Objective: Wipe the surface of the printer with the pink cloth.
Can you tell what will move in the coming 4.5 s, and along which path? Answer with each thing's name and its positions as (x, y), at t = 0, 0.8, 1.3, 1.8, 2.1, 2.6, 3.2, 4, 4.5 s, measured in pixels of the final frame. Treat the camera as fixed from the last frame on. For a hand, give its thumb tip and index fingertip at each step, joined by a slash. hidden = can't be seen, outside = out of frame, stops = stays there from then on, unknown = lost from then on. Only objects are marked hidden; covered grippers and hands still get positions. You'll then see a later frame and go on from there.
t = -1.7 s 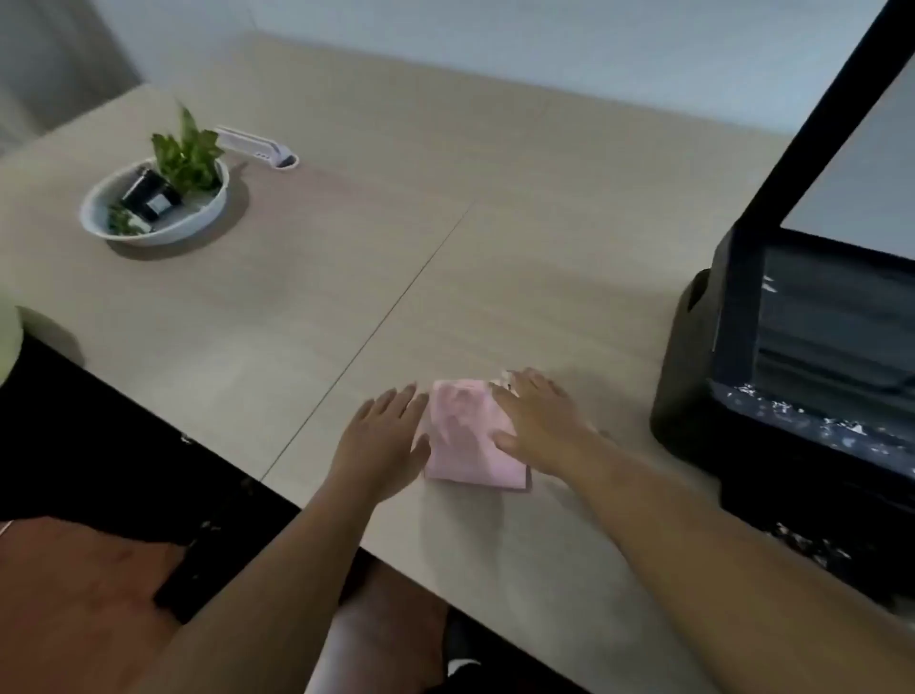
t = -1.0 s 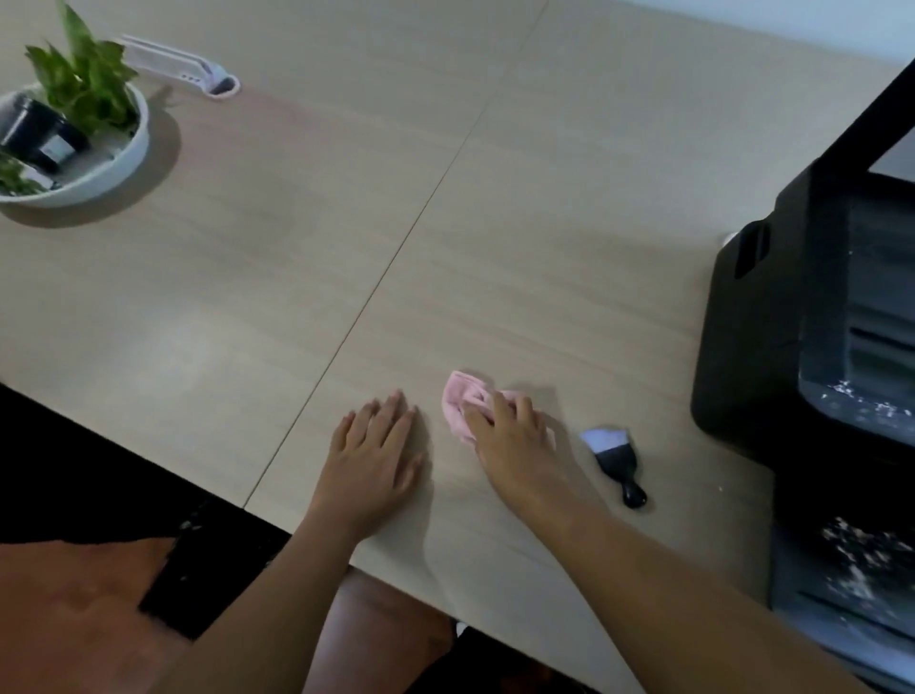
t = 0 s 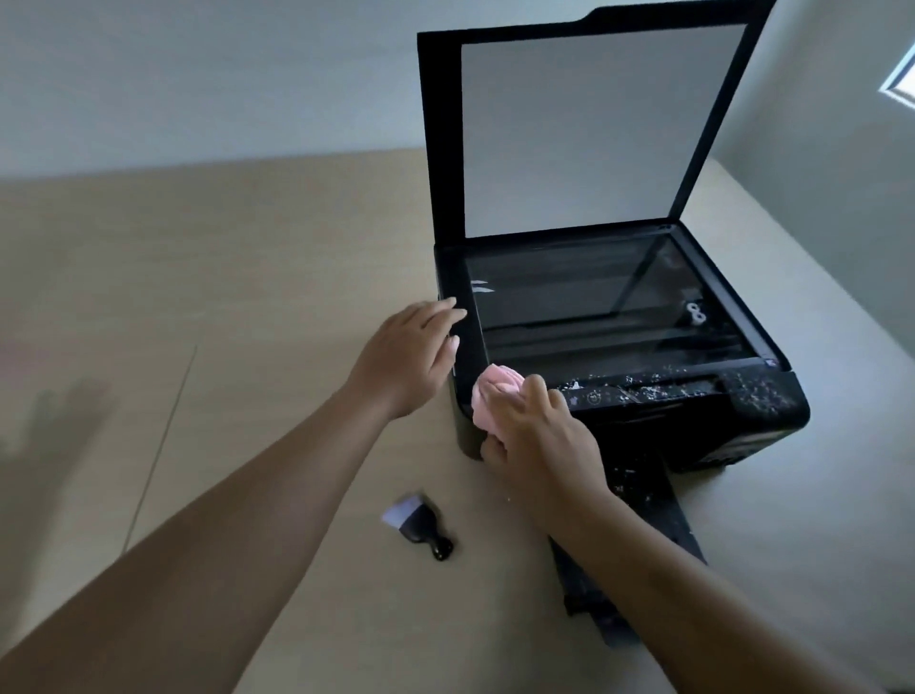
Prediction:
pink cloth: (496, 396) (541, 404) (556, 402) (591, 426) (589, 430) (544, 428) (569, 409) (554, 387) (511, 381)
left hand: (450, 337)/(457, 311) (495, 322)/(502, 291) (506, 317)/(502, 282) stops
right hand: (493, 432)/(490, 391) (519, 440)/(530, 389) (538, 433)/(545, 391) (583, 408)/(564, 391) (590, 406)/(564, 388) (531, 417)/(522, 379) (550, 443)/(555, 381) (526, 401)/(543, 370) (481, 405)/(494, 374)

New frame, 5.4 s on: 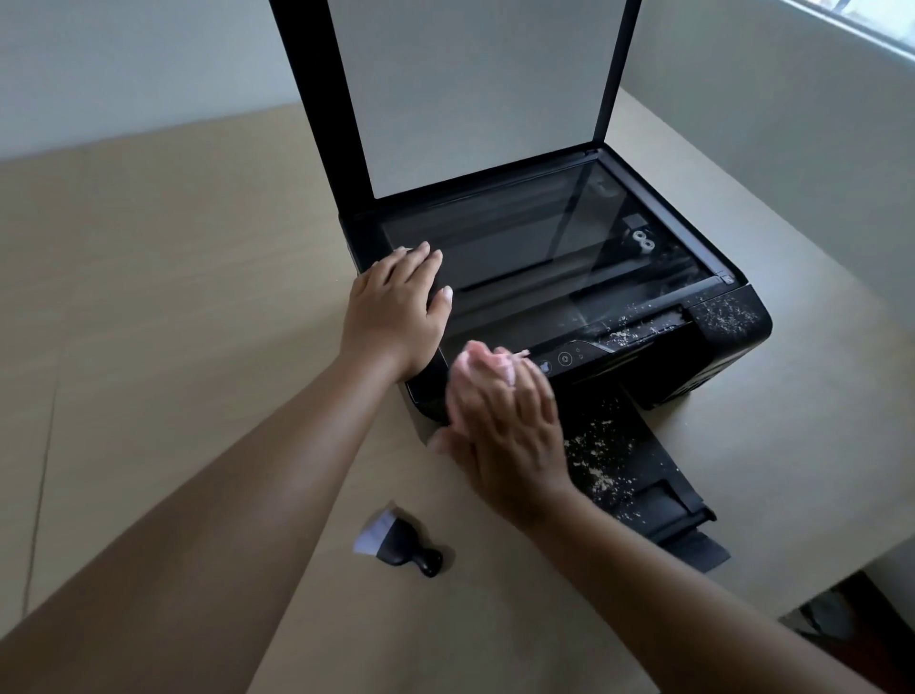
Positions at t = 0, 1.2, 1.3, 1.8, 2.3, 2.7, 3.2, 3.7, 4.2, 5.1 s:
pink cloth: (479, 376) (465, 387) (473, 387) (547, 365) (616, 375) (575, 354) (609, 337) (613, 341) (626, 345) (604, 348)
left hand: (442, 285)/(432, 244) (442, 284)/(433, 245) (442, 285)/(432, 244) (441, 285)/(431, 245) (451, 292)/(438, 251) (508, 288)/(490, 253) (504, 288)/(491, 260) (503, 287)/(491, 259) (523, 291)/(498, 262) (566, 383)/(539, 288)
right hand: (443, 415)/(464, 358) (446, 417)/(448, 374) (461, 418)/(457, 373) (534, 377)/(534, 341) (605, 377)/(597, 349) (572, 374)/(561, 332) (610, 366)/(595, 321) (602, 356)/(594, 329) (624, 358)/(606, 329) (606, 357)/(597, 322)

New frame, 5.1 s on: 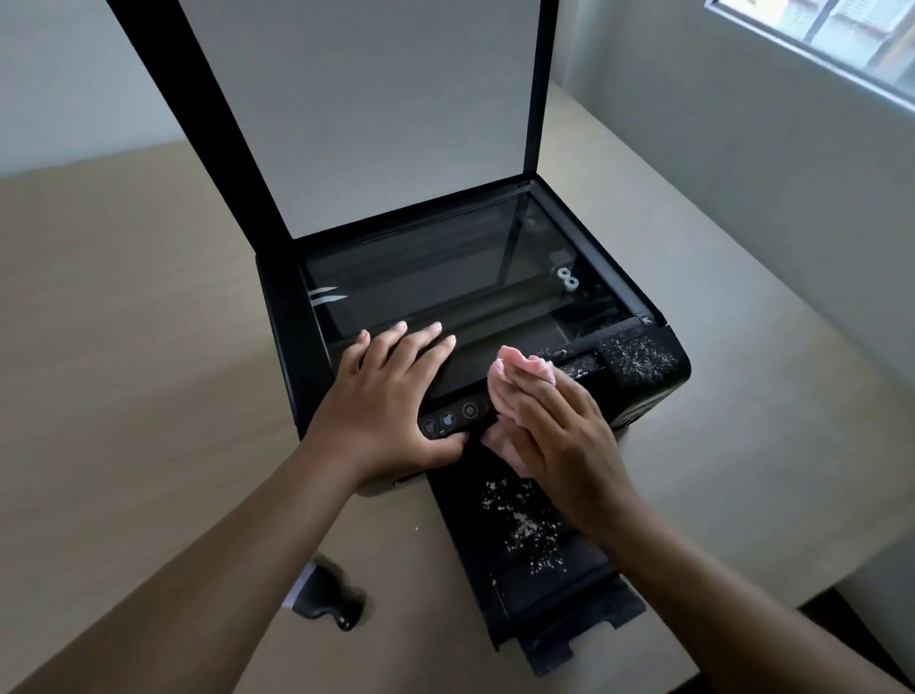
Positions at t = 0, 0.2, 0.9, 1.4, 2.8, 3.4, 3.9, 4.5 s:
pink cloth: (512, 396) (527, 392) (516, 363) (556, 377) (627, 369) (563, 407) (582, 390) (613, 354)
right hand: (514, 406)/(506, 370) (517, 406)/(517, 373) (505, 382)/(498, 373) (551, 363)/(541, 358) (615, 380)/(613, 347) (549, 408)/(538, 399) (573, 386)/(565, 367) (595, 365)/(601, 327)

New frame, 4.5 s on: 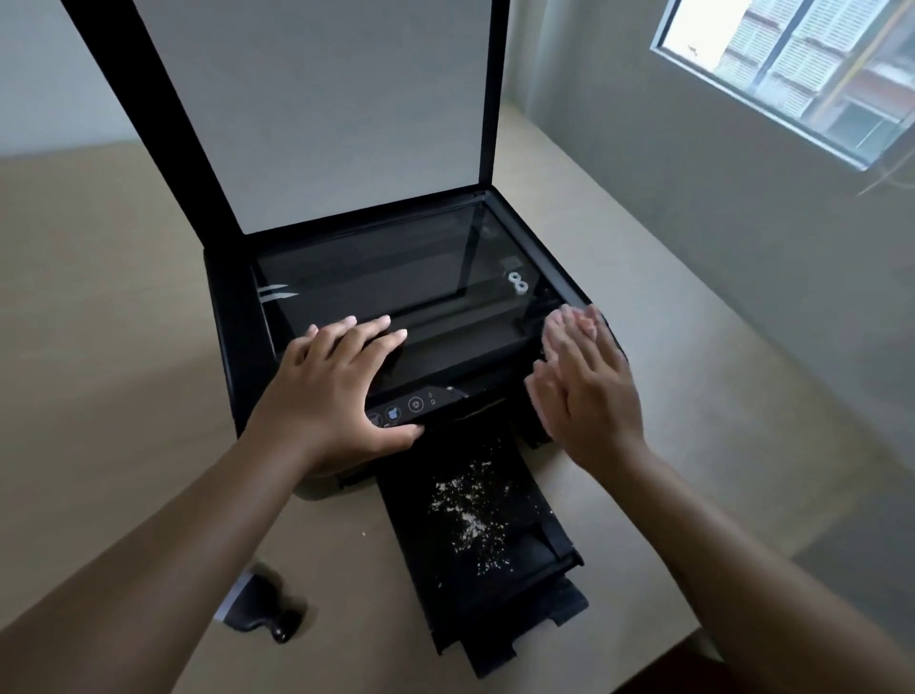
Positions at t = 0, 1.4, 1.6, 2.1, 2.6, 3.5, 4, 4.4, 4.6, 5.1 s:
pink cloth: (559, 351) (534, 373) (533, 387) (511, 399) (557, 367) (513, 349) (568, 366) (585, 362) (562, 365) (588, 386)
left hand: (421, 426)/(401, 325) (454, 409)/(400, 311) (456, 410)/(399, 311) (457, 411)/(400, 310) (453, 410)/(398, 309) (454, 409)/(399, 311) (452, 411)/(396, 311) (453, 411)/(399, 314) (456, 411)/(399, 310) (460, 419)/(401, 314)
right hand: (541, 361)/(549, 326) (533, 377)/(512, 332) (539, 383)/(511, 344) (512, 398)/(484, 365) (550, 339)/(565, 311) (500, 335)/(501, 329) (574, 321)/(570, 309) (575, 347)/(573, 325) (547, 372)/(550, 333) (559, 394)/(604, 344)

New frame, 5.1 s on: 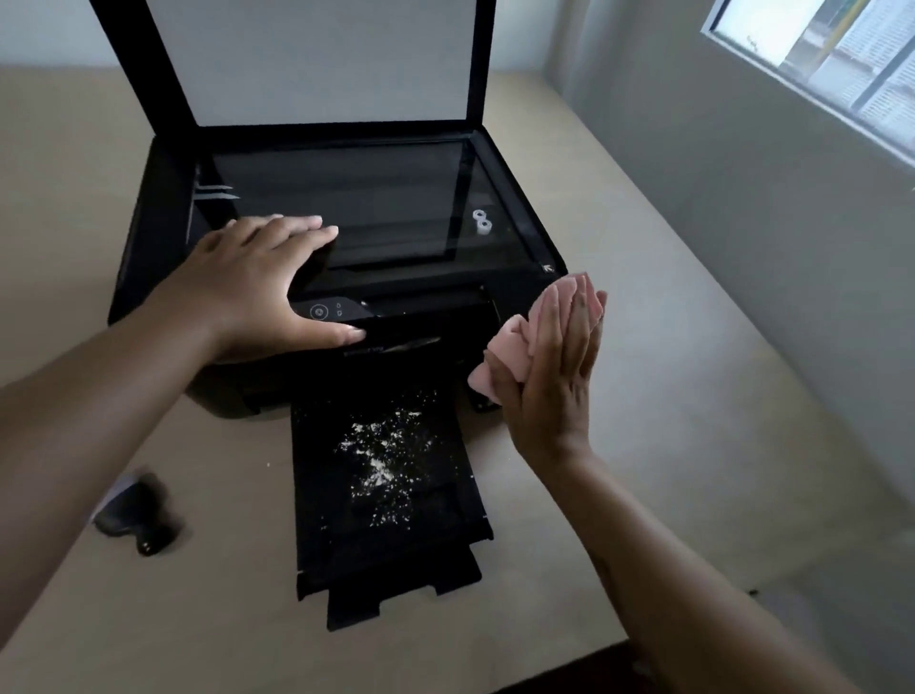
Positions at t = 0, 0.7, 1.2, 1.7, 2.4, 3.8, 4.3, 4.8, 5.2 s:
pink cloth: (530, 336) (529, 421) (509, 440) (496, 441) (490, 438) (496, 355) (482, 309) (468, 383) (475, 375)
right hand: (496, 341)/(556, 290) (527, 398)/(562, 394) (504, 446)/(521, 423) (494, 424)/(486, 413) (503, 438)/(487, 416) (504, 351)/(510, 328) (496, 342)/(490, 337) (515, 436)/(484, 404) (486, 404)/(478, 379)

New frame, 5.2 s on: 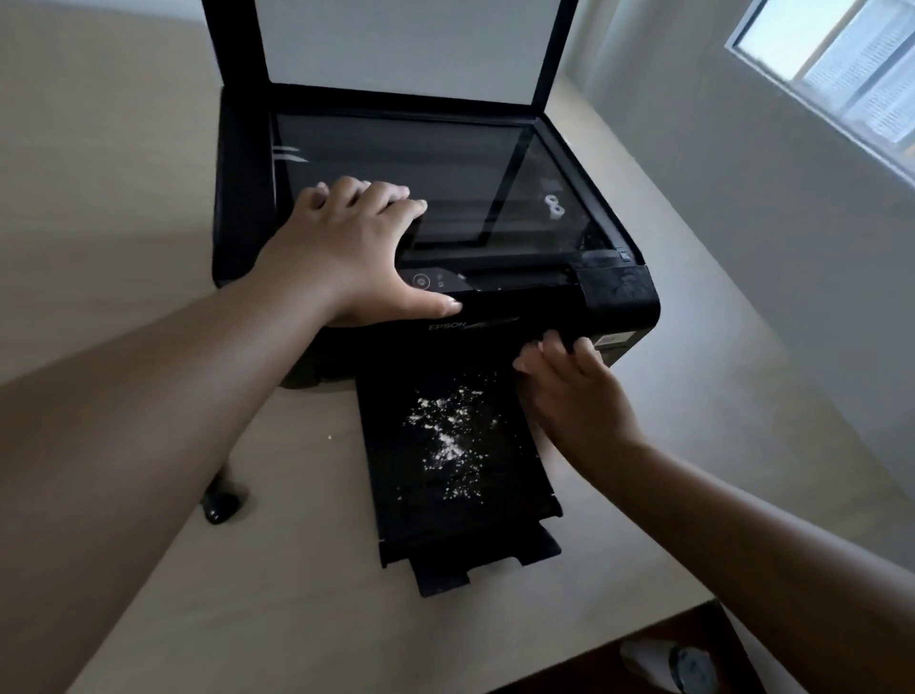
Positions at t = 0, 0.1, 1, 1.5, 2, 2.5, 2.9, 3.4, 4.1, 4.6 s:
pink cloth: (532, 358) (521, 380) (580, 391) (618, 319) (589, 296) (594, 304) (567, 344) (522, 369) (549, 352) (639, 330)
left hand: (461, 303)/(423, 194) (457, 307)/(419, 197) (455, 308)/(418, 198) (457, 308)/(417, 200) (461, 306)/(425, 198) (462, 301)/(423, 195) (462, 304)/(421, 196) (458, 304)/(418, 197) (462, 303)/(421, 198) (481, 299)/(442, 191)
right hand: (542, 387)/(533, 362) (542, 412)/(528, 379) (578, 397)/(568, 383) (625, 321)/(632, 288) (582, 291)/(576, 282) (562, 334)/(571, 295) (567, 353)/(541, 343) (536, 382)/(525, 366) (585, 360)/(555, 339) (670, 319)/(674, 291)

